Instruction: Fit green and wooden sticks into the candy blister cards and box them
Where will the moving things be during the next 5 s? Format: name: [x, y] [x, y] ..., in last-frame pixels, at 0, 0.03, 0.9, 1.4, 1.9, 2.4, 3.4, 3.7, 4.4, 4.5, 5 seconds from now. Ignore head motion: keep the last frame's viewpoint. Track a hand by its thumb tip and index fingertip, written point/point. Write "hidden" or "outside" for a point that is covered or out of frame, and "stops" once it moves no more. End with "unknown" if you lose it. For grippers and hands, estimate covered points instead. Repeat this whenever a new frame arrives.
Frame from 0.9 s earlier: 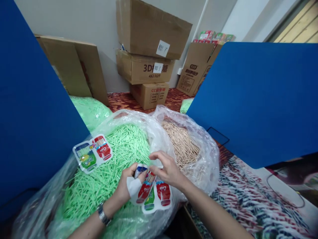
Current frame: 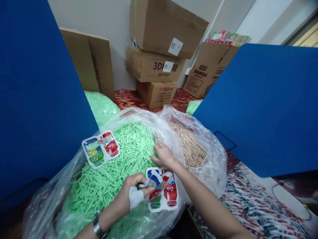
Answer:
red and green candy pouch: [154, 185] [154, 184] [152, 176] [150, 171] [148, 175] [148, 171] [147, 176] [149, 176] [146, 175] [147, 175] [145, 170]
bunch of green sticks: hidden hidden [158, 143] [164, 144] [166, 149] [168, 151] [167, 151] [170, 155] [148, 173] [148, 173] [142, 170]
left hand: [152, 187]/[144, 191] [152, 187]/[143, 191] [147, 181]/[142, 186] [147, 178]/[142, 183] [149, 174]/[144, 182] [150, 175]/[147, 170] [145, 180]/[137, 190] [148, 182]/[139, 189] [147, 179]/[144, 182] [147, 179]/[144, 180] [142, 172]/[142, 166]
right hand: [152, 156]/[155, 150] [151, 156]/[155, 150] [157, 135]/[155, 138] [163, 143]/[158, 143] [161, 151]/[156, 150] [162, 153]/[157, 153] [163, 152]/[159, 151] [164, 159]/[158, 157] [152, 166]/[148, 154] [153, 166]/[153, 146] [155, 158]/[152, 157]

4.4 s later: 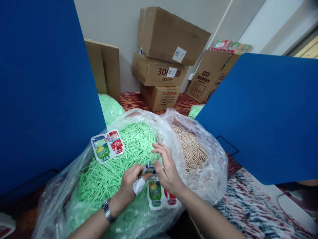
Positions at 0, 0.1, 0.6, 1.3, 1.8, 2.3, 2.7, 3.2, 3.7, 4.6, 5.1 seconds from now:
red and green candy pouch: [149, 171] [150, 170] [147, 166] [135, 158] [111, 146] stops
red and green candy pouch: [162, 189] [162, 189] [162, 189] [162, 189] [162, 186] [165, 171] [161, 174] [160, 173] [159, 172] [170, 168] [177, 165]
bunch of green sticks: [151, 167] [151, 168] [145, 165] [128, 158] [105, 144] hidden hidden hidden hidden hidden hidden
bunch of wooden sticks: hidden hidden hidden [144, 151] [117, 138] hidden hidden hidden hidden hidden hidden
left hand: [149, 174]/[147, 176] [150, 173]/[147, 174] [145, 167]/[145, 162] [134, 160]/[132, 156] [108, 141]/[95, 137] [159, 181]/[149, 154] [168, 182]/[163, 184] [171, 177]/[167, 176] [171, 178]/[166, 179] unknown
right hand: [155, 160]/[152, 150] [156, 160]/[156, 142] [157, 154]/[154, 153] [163, 156]/[160, 150] [166, 171]/[169, 168] [168, 163]/[168, 166] [168, 168]/[168, 170] [188, 151]/[190, 148] [185, 150]/[186, 149] [198, 155]/[196, 155] [202, 149]/[196, 153]

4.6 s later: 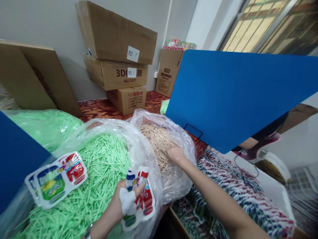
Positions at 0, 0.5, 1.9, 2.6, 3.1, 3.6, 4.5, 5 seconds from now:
red and green candy pouch: [136, 179] [143, 173] [156, 154] [141, 159] [121, 175] [119, 183] [108, 200] [121, 209]
bunch of wooden sticks: hidden [170, 149] [160, 150] [147, 152] [129, 167] hidden hidden hidden
right hand: [169, 150]/[168, 150] [169, 144]/[166, 149] [167, 138]/[163, 130] [154, 144]/[149, 143] [155, 174]/[154, 176] [141, 160]/[145, 151] [102, 201]/[114, 196] [119, 166]/[117, 162]

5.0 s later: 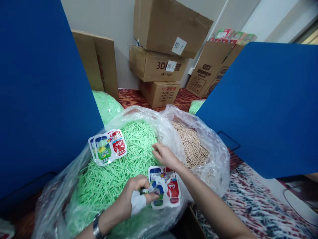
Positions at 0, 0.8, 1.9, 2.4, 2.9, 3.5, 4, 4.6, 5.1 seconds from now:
red and green candy pouch: [158, 188] [159, 183] [155, 174] [154, 178] [156, 179] [156, 176] [154, 176] stops
bunch of green sticks: hidden hidden [155, 148] [157, 146] hidden hidden [165, 132] [171, 151] [153, 174]
left hand: [155, 193]/[144, 194] [157, 191]/[146, 193] [151, 180]/[143, 185] [151, 183]/[144, 188] [154, 189]/[144, 192] [154, 185]/[142, 189] [153, 183]/[143, 187] [153, 183]/[144, 188] [151, 182]/[146, 185]
right hand: [154, 151]/[152, 147] [152, 157]/[155, 154] [152, 141]/[152, 145] [154, 140]/[153, 143] [148, 147]/[148, 147] [153, 142]/[150, 143] [163, 131]/[159, 132] [162, 159]/[156, 159] [159, 171]/[158, 149]

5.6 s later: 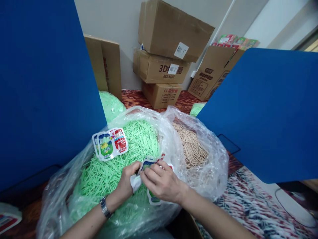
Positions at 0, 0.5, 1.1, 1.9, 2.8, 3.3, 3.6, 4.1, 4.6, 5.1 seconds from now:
red and green candy pouch: [150, 167] [150, 170] [149, 167] [145, 180] [113, 143] stops
bunch of green sticks: [150, 168] [149, 168] [144, 173] [136, 182] hidden hidden hidden hidden hidden hidden
right hand: [147, 179]/[140, 177] [162, 158]/[163, 145] [159, 157]/[156, 155] [156, 177]/[155, 176] [164, 176]/[164, 165] [165, 164]/[165, 165] [167, 165]/[165, 165] [170, 187]/[162, 181] [165, 183]/[161, 181] [172, 168]/[168, 165]

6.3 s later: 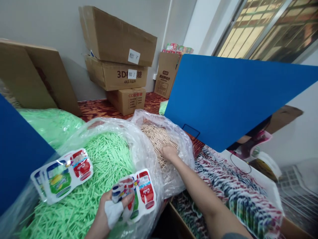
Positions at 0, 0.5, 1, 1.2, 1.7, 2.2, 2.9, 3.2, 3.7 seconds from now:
red and green candy pouch: [124, 191] [122, 188] [124, 186] [122, 186] [123, 186] [127, 179] [132, 175] [128, 173] [121, 186]
bunch of wooden sticks: hidden hidden hidden hidden hidden [166, 136] [147, 145] [133, 165] hidden
left hand: [133, 192]/[131, 183] [131, 190]/[130, 184] [134, 190]/[132, 184] [133, 188]/[132, 182] [133, 187]/[133, 185] [136, 183]/[134, 176] [135, 178]/[133, 183] [132, 176]/[126, 184] [120, 189]/[121, 194]
right hand: [159, 150]/[164, 149] [163, 148]/[165, 147] [163, 142]/[165, 146] [164, 143]/[165, 146] [158, 146]/[160, 143] [163, 135]/[161, 138] [140, 151]/[136, 153] [138, 158]/[135, 145] [116, 188]/[126, 180]

